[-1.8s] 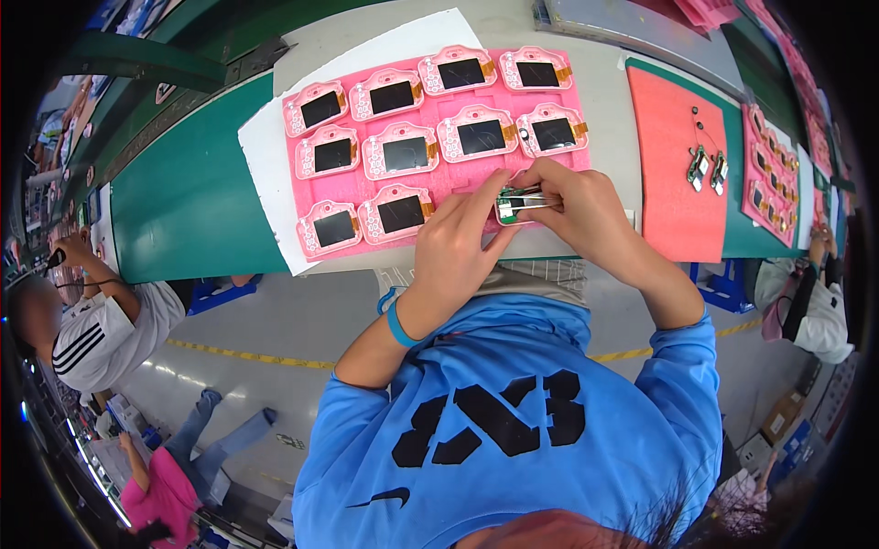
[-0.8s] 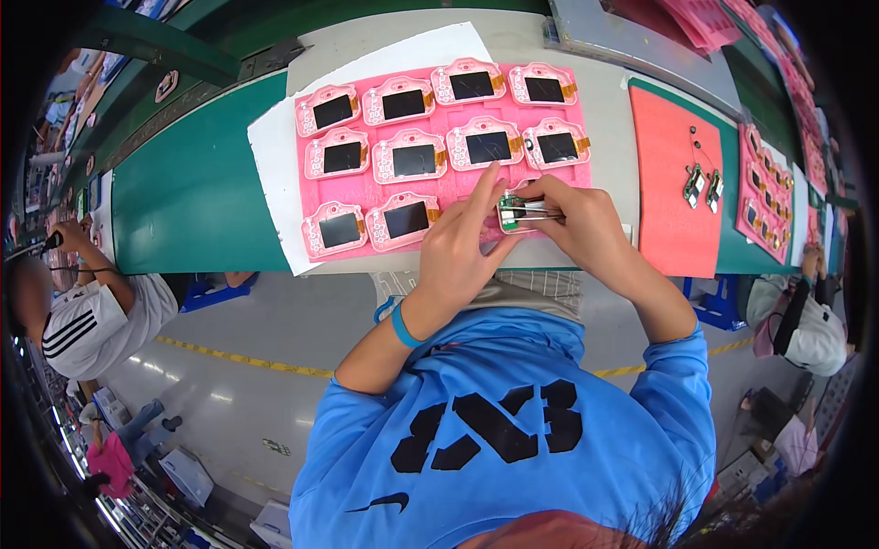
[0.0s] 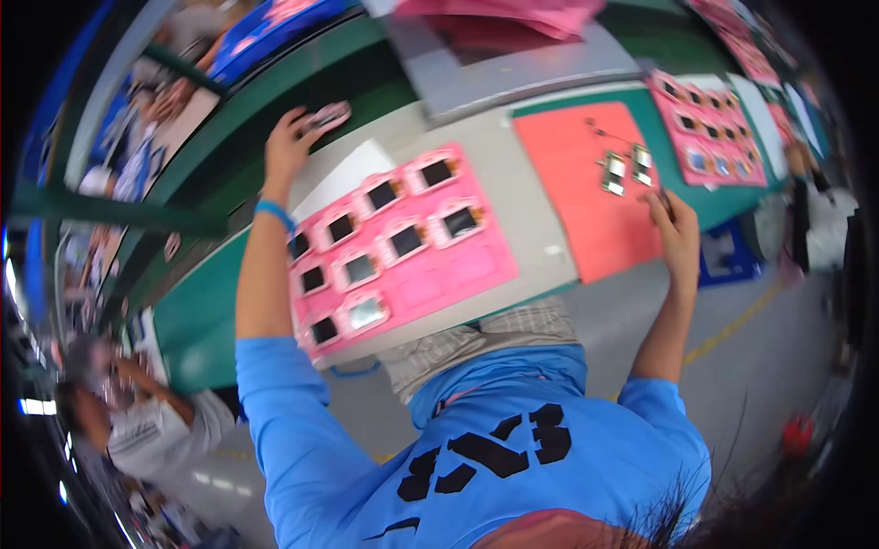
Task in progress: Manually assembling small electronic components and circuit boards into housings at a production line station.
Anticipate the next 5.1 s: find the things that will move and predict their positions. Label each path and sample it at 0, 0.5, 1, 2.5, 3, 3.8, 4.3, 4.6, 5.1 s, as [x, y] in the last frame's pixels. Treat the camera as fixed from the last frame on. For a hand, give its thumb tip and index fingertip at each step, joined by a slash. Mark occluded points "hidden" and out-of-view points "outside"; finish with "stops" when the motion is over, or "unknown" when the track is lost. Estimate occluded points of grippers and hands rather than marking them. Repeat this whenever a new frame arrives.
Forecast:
metal tweezers: [668, 207] [639, 163] [653, 188] [550, 296] [532, 304] [513, 290] [514, 299] stops
pink housing with circuit board: [325, 118] [326, 161] stops
pink housing with screen: [459, 221] [459, 221] [487, 267] [501, 261] [501, 261] [501, 261] [494, 270] stops
green circuit board with battery: [614, 173] [623, 182] [622, 225] [484, 249] [471, 251] [465, 282] [474, 294] stops
left hand: [322, 131]/[310, 110] [388, 247]/[387, 212] [493, 292]/[493, 277] [504, 259]/[487, 248] [494, 261]/[482, 245] [482, 287]/[480, 271] [482, 297]/[487, 285] stops
right hand: [651, 201]/[646, 203] [623, 182]/[628, 162] [639, 209]/[636, 206] [542, 287]/[533, 297] [524, 293]/[516, 308] [519, 296]/[506, 309] [522, 306]/[506, 308] [520, 308]/[503, 307] [517, 313]/[504, 306]

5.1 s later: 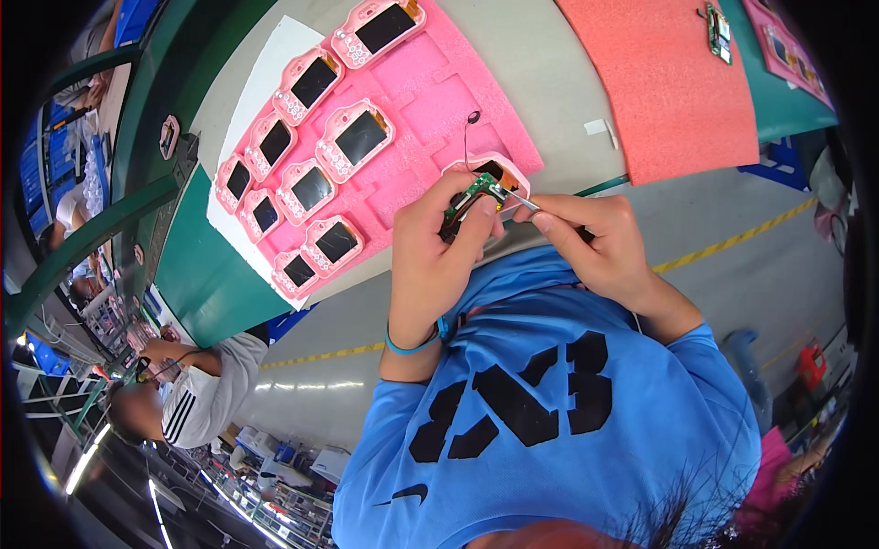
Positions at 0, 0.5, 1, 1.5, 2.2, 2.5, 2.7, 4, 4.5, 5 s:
metal tweezers: [533, 207] [534, 208] [531, 214] [540, 218] [516, 197] [506, 181] [536, 150] [736, 14] [548, 220] [484, 243]
pink housing with screen: [497, 176] [498, 181] [499, 187] [509, 227] [453, 242] [437, 241] [430, 265] [163, 118] stops
pink housing with screen: [357, 139] [357, 139] [357, 139] [357, 139] [357, 139] [357, 139] [357, 139] [391, 154] [431, 182] [431, 182]
green circuit board with battery: [471, 205] [469, 207] [466, 210] [502, 226] [445, 255] [430, 252] [433, 258] [176, 98] stops
green circuit board with battery: [718, 33] [718, 33] [718, 33] [718, 33] [718, 33] [718, 33] [718, 33] [710, 38] [524, 277] [463, 286]
right hand: [541, 222]/[522, 212] [541, 220]/[523, 210] [537, 229]/[519, 220] [556, 216]/[536, 173] [525, 194]/[479, 169] [518, 183]/[473, 157] [523, 166]/[499, 115] [721, 12]/[723, 8] [564, 233]/[550, 223] [486, 272]/[478, 262]

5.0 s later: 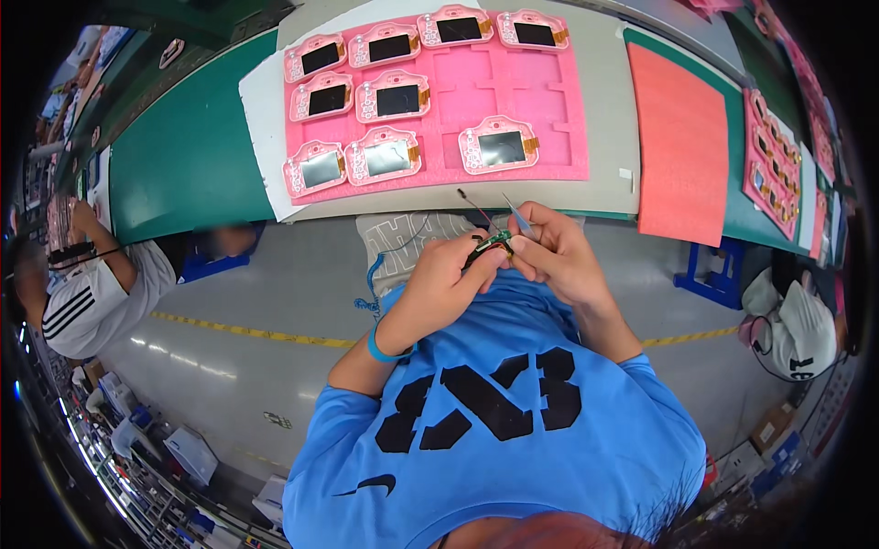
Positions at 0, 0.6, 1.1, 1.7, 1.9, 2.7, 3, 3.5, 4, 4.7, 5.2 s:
metal tweezers: [519, 218] [552, 191] [561, 186] [541, 204] [537, 199] [525, 196] [533, 201] [534, 206] [532, 207] stops
green circuit board with battery: [490, 246] [520, 210] [510, 130] [492, 125] [489, 125] [476, 164] [485, 176] [488, 179] [492, 180] stops
left hand: [496, 256]/[499, 268] [522, 225]/[516, 228] [517, 152]/[502, 136] [503, 152]/[498, 128] [501, 153]/[497, 129] [471, 174]/[484, 182] [484, 187]/[494, 175] [488, 192]/[497, 173] [494, 193]/[501, 176] unknown
right hand: [510, 244]/[505, 233] [537, 213]/[531, 198] [562, 194]/[550, 187] [536, 194]/[523, 205] [532, 192]/[519, 205] [532, 208]/[513, 203] [537, 208]/[519, 200] [540, 218]/[526, 210] [541, 220]/[526, 205] [543, 224]/[528, 209] [539, 226]/[525, 213]

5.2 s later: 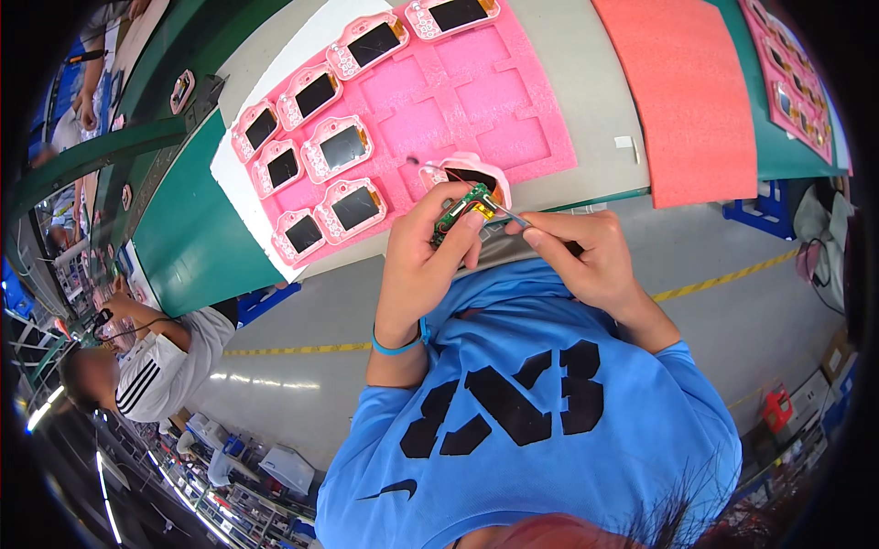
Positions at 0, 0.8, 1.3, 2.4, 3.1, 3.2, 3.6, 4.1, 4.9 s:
metal tweezers: [522, 222] [526, 228] [525, 169] [519, 148] [543, 157] [545, 153] [637, 157] [734, 186] [828, 156]
pink housing with screen: [470, 180] [479, 181] [508, 154] [511, 148] [284, 17] [233, 17] [220, 51] stops
green circuit board with battery: [463, 211] [461, 212] [494, 172] [504, 149] [284, 17] [233, 16] [220, 51] stops
left hand: [472, 221]/[479, 197] [481, 214]/[476, 181] [478, 159]/[491, 121] [490, 183]/[472, 111] [259, 59]/[246, 41] [223, 46]/[216, 42] [214, 89]/[201, 68] [463, 289]/[471, 284] [493, 291]/[500, 276]
right hand: [532, 235]/[514, 224] [536, 242]/[515, 229] [534, 190]/[509, 150] [529, 161]/[510, 131] [535, 167]/[533, 153] [533, 163]/[531, 149] [628, 163]/[630, 163] [724, 177]/[715, 199] [826, 146]/[815, 154]

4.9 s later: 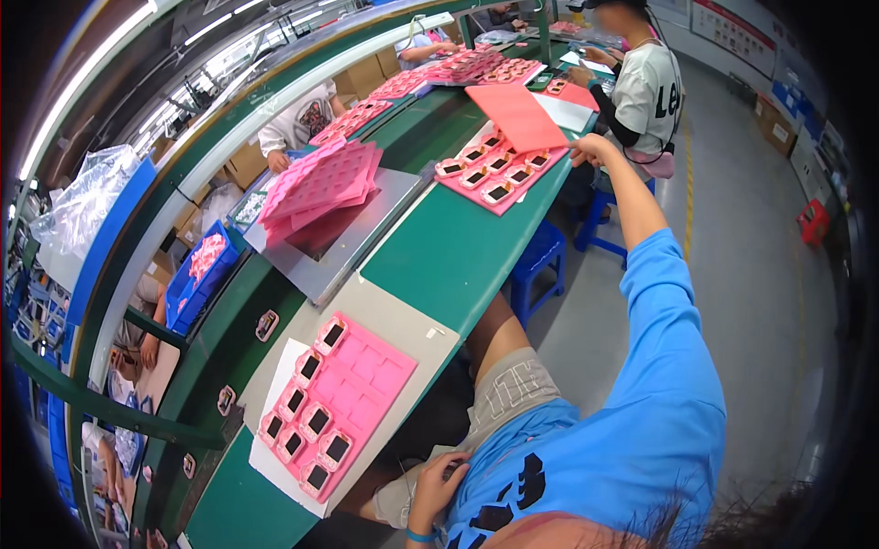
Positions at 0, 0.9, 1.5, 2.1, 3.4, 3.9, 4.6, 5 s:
metal tweezers: [573, 143] [405, 228] [410, 224] [454, 384] [431, 359] [431, 336] [466, 341] [434, 327]
salmon-red foam sheet: [519, 117] [467, 254] stops
left hand: [468, 468]/[467, 457] [491, 425]/[491, 420] [503, 418]/[505, 411] [505, 419]/[507, 412] [508, 417]/[509, 414] [509, 414]/[511, 409] [504, 426]/[506, 423] [505, 419]/[507, 413]
right hand: [564, 142]/[572, 157] [396, 237]/[408, 250] [398, 232]/[410, 246] [438, 384]/[442, 388] [440, 382]/[384, 393] [415, 398]/[359, 417] [473, 373]/[413, 419] [441, 364]/[378, 431]

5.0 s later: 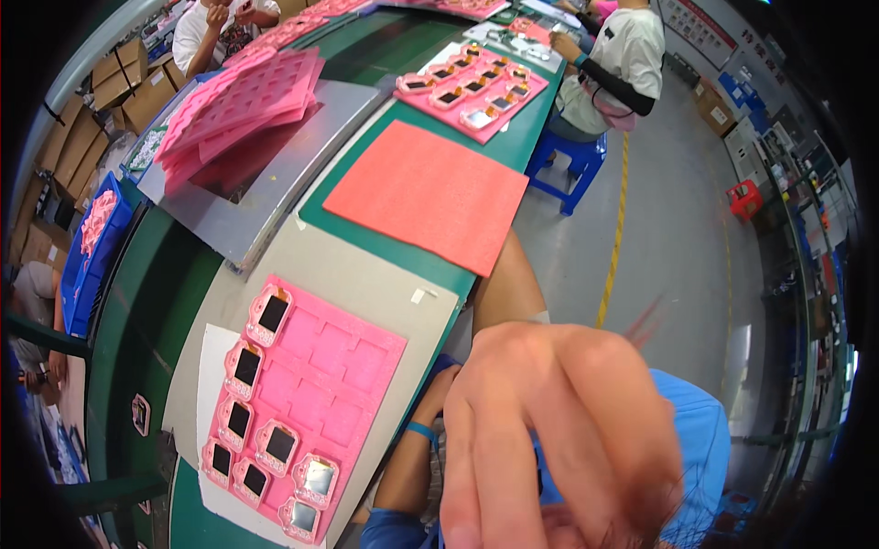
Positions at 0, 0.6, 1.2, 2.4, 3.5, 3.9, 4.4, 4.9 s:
metal tweezers: [643, 324] [333, 214] [299, 258] [296, 274] [294, 252] [294, 244] [292, 226] [339, 164]
left hand: [467, 382]/[466, 374] [465, 377]/[466, 373] [462, 374]/[469, 370] [450, 306]/[475, 295] [418, 339]/[425, 328] [407, 415]/[408, 399] [429, 487]/[423, 463] [441, 467]/[440, 441]
right hand: [681, 388]/[600, 541] [291, 189]/[276, 227] [294, 267]/[296, 276] [292, 287]/[315, 287] [288, 269]/[297, 280] [284, 252]/[298, 271] [263, 201]/[267, 238] [334, 171]/[345, 187]

